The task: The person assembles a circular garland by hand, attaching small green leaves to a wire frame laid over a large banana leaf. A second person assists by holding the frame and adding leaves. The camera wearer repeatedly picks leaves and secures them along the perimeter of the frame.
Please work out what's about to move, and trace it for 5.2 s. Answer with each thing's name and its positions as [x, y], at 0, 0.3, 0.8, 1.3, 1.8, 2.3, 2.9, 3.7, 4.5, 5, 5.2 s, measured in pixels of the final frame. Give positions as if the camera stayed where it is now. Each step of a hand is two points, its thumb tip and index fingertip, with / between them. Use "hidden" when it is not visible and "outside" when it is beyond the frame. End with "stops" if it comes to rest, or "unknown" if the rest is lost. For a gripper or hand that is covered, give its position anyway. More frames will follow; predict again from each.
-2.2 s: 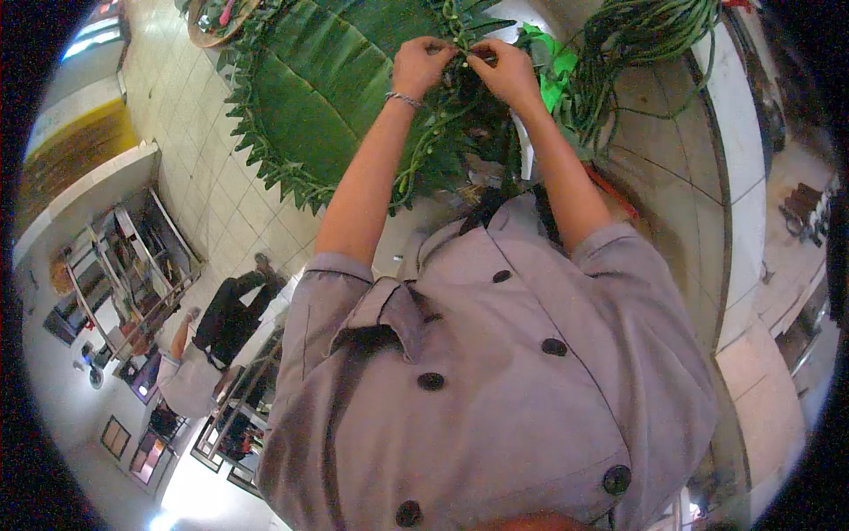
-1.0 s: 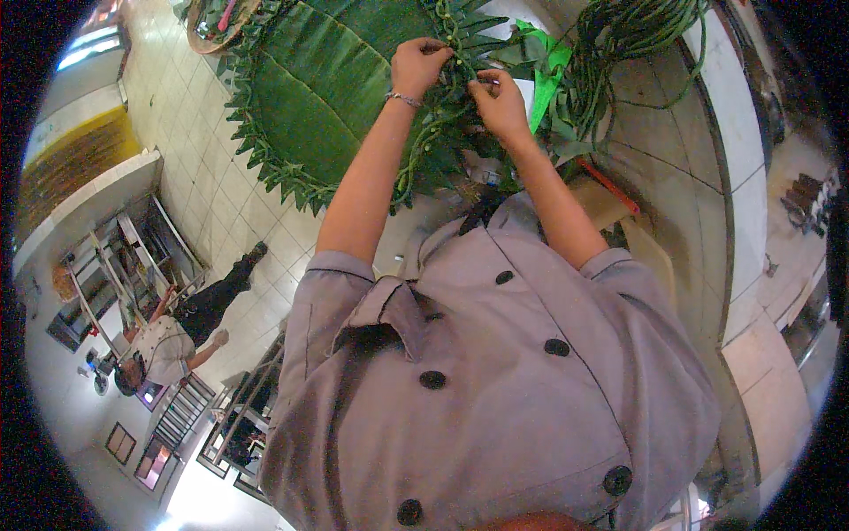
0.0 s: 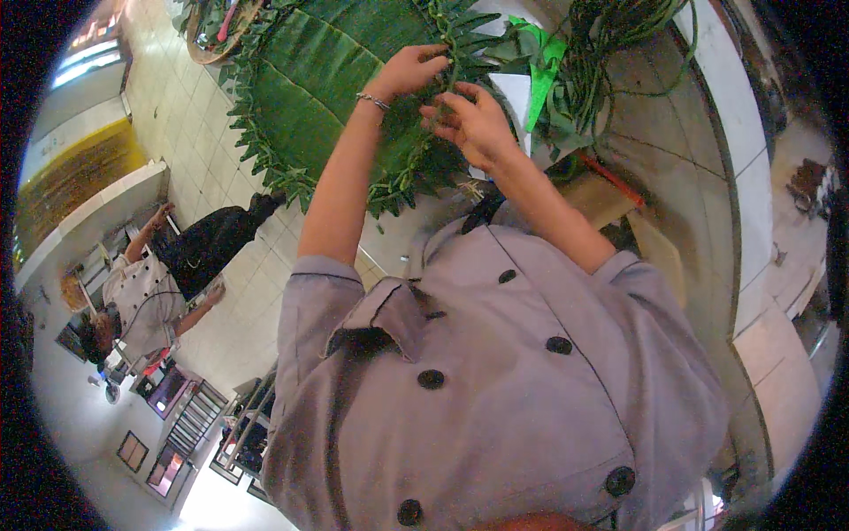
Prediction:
left hand: [446, 63]/[444, 53] [448, 64]/[447, 52] [447, 79]/[449, 48] [445, 79]/[443, 48] [443, 79]/[453, 55] [448, 78]/[447, 49] [442, 82]/[449, 48] [437, 86]/[448, 46] [433, 71]/[433, 48] [454, 49]/[434, 56] [455, 48]/[436, 54]
right hand: [444, 92]/[452, 85] [427, 88]/[435, 80] [415, 119]/[429, 100] [430, 116]/[452, 89] [427, 123]/[450, 100] [440, 129]/[453, 109] [437, 127]/[443, 115] [457, 128]/[463, 117] [456, 128]/[463, 113] stops

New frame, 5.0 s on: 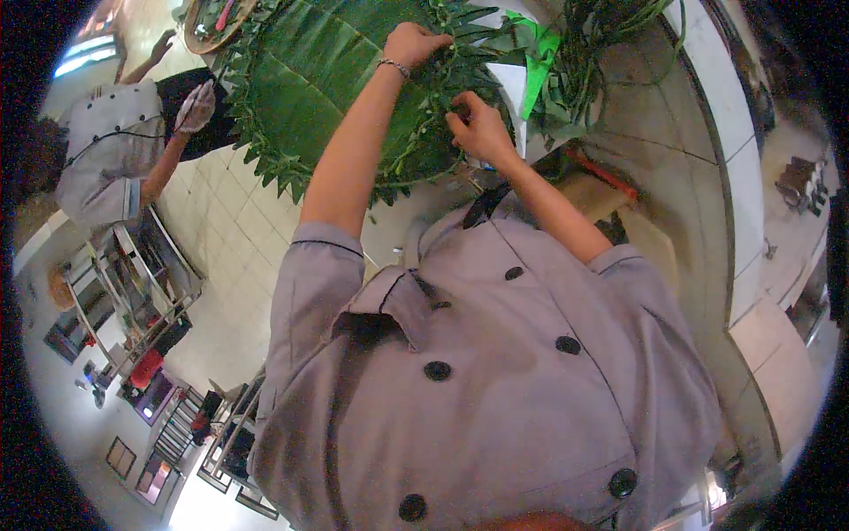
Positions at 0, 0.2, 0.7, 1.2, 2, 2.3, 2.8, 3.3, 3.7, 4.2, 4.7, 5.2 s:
braided green long-bean strand: [422, 126] [419, 126] [419, 126] [423, 126] [445, 129] [451, 122] [439, 128] [431, 127] stops
left hand: [451, 41]/[430, 48] [451, 41]/[432, 47] [446, 39]/[434, 43] [431, 48]/[423, 46] [443, 100]/[437, 87] [447, 91]/[449, 65] [433, 103]/[439, 84] [426, 100]/[437, 90] [439, 97]/[439, 90] [440, 95]/[442, 86] [440, 97]/[437, 91] [443, 89]/[450, 70]
right hand: [450, 115]/[456, 103] [447, 117]/[452, 104] [447, 116]/[452, 104] [446, 117]/[453, 106] [458, 124]/[459, 106] [461, 126]/[473, 106] [457, 118]/[462, 108] [438, 102]/[439, 97] [435, 118]/[442, 105] [447, 122]/[451, 112] [445, 131]/[450, 122] [445, 132]/[458, 109]

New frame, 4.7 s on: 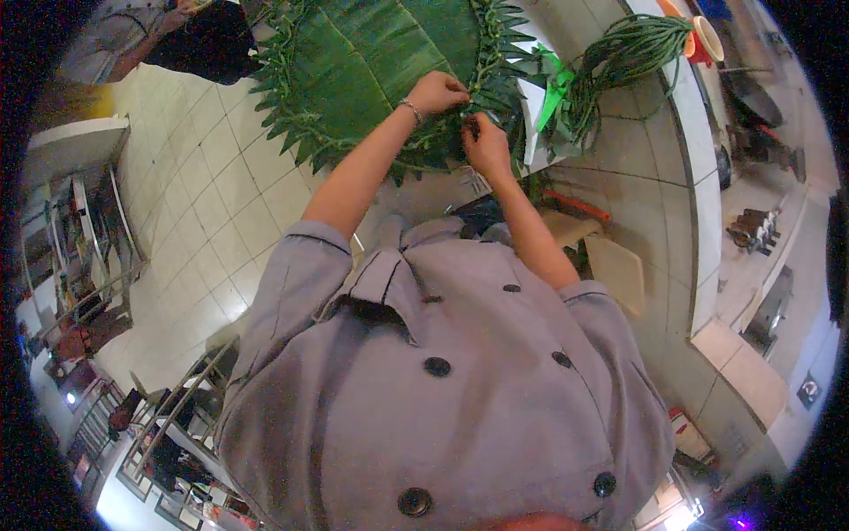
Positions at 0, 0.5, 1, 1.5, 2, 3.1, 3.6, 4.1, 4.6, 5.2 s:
braided green long-bean strand: [450, 125] [449, 121] [437, 142] [430, 139] [422, 135] [432, 143] [427, 138] [419, 138] [421, 140] [414, 143]
left hand: [466, 98]/[462, 94] [467, 94]/[478, 79] [452, 121]/[455, 110] [444, 112]/[455, 106] [434, 111]/[448, 108] [450, 127]/[453, 119] [443, 122]/[445, 116] [442, 121]/[430, 118] [449, 122]/[459, 108] [440, 109]/[447, 101]
right hand: [466, 127]/[471, 121] [464, 129]/[479, 112] [451, 146]/[462, 136] [453, 137]/[462, 129] [438, 137]/[450, 127] [438, 139]/[448, 134] [442, 139]/[446, 134] [429, 143]/[434, 139] stops

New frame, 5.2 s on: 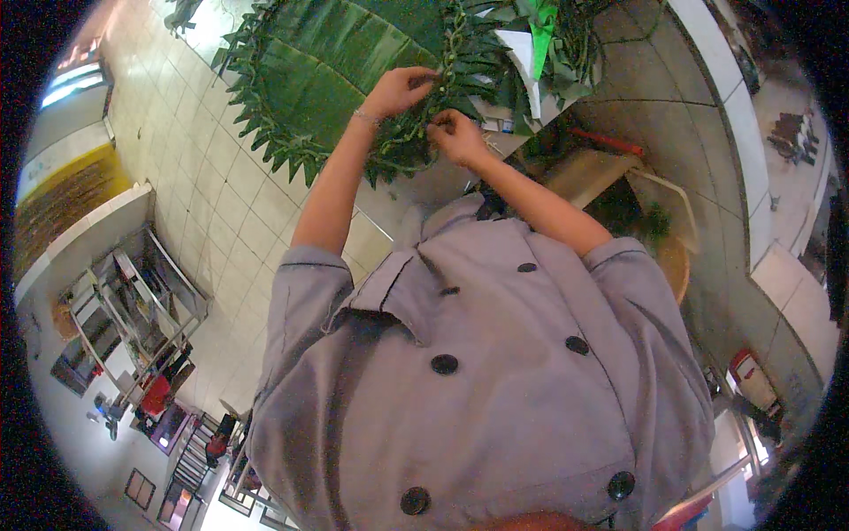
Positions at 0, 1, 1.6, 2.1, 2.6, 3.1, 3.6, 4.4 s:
left hand: [428, 88]/[434, 77] [418, 128]/[417, 118] [409, 163]/[408, 137] [406, 149]/[402, 138] [397, 132]/[395, 125] [395, 137]/[394, 127] [394, 139]/[391, 132] [385, 158]/[384, 150]
right hand: [429, 130]/[436, 121] [429, 146]/[438, 139] [418, 139]/[428, 131] [417, 135]/[424, 130] [414, 136]/[419, 137] [425, 135]/[438, 128] [434, 147]/[443, 130] [423, 166]/[422, 156]

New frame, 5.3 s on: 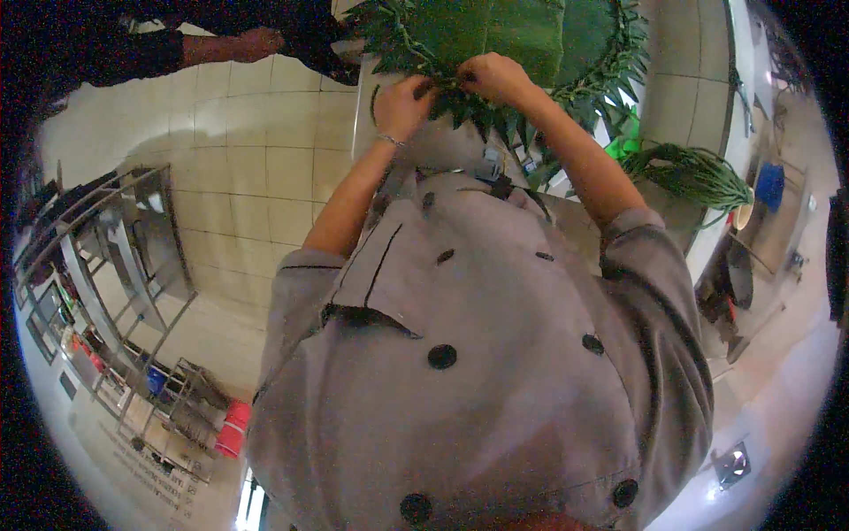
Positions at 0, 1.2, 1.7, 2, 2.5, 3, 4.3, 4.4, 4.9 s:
left hand: [436, 92]/[427, 83] [432, 49]/[432, 37] [448, 84]/[437, 75] [457, 88]/[438, 78] [445, 85]/[434, 71] [434, 72]/[431, 68] [437, 71]/[429, 62] [429, 70]/[423, 68] [415, 66]/[405, 66]
right hand: [467, 85]/[465, 77] [452, 70]/[457, 66] [450, 68]/[452, 63] [467, 73]/[461, 62] [448, 63]/[451, 52] [446, 64]/[444, 50] [445, 66]/[437, 54] [446, 66]/[440, 54] [437, 70]/[437, 59]

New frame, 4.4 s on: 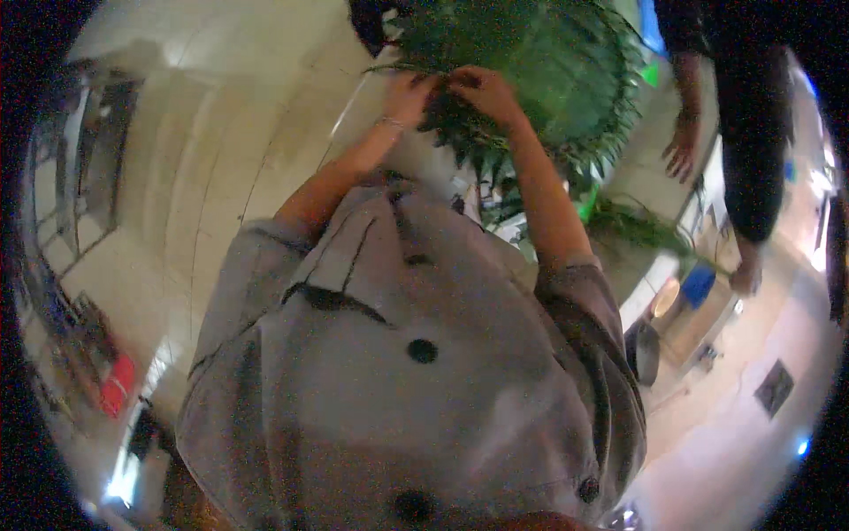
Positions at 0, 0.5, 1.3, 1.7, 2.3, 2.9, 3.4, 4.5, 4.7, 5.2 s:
left hand: [437, 86]/[431, 82] [427, 77]/[418, 73] [440, 75]/[439, 64] [437, 73]/[436, 60] [442, 70]/[442, 55] [445, 76]/[436, 58] [443, 74]/[443, 59] [444, 50]/[434, 52] [441, 48]/[431, 46] [434, 42]/[427, 43]
right hand: [455, 88]/[454, 76] [445, 89]/[448, 79] [457, 66]/[457, 60] [435, 56]/[442, 49] [471, 49]/[475, 44] [457, 40]/[460, 33] [458, 37]/[461, 27] [442, 19]/[446, 9] [453, 16]/[462, 10] [457, 21]/[469, 16]

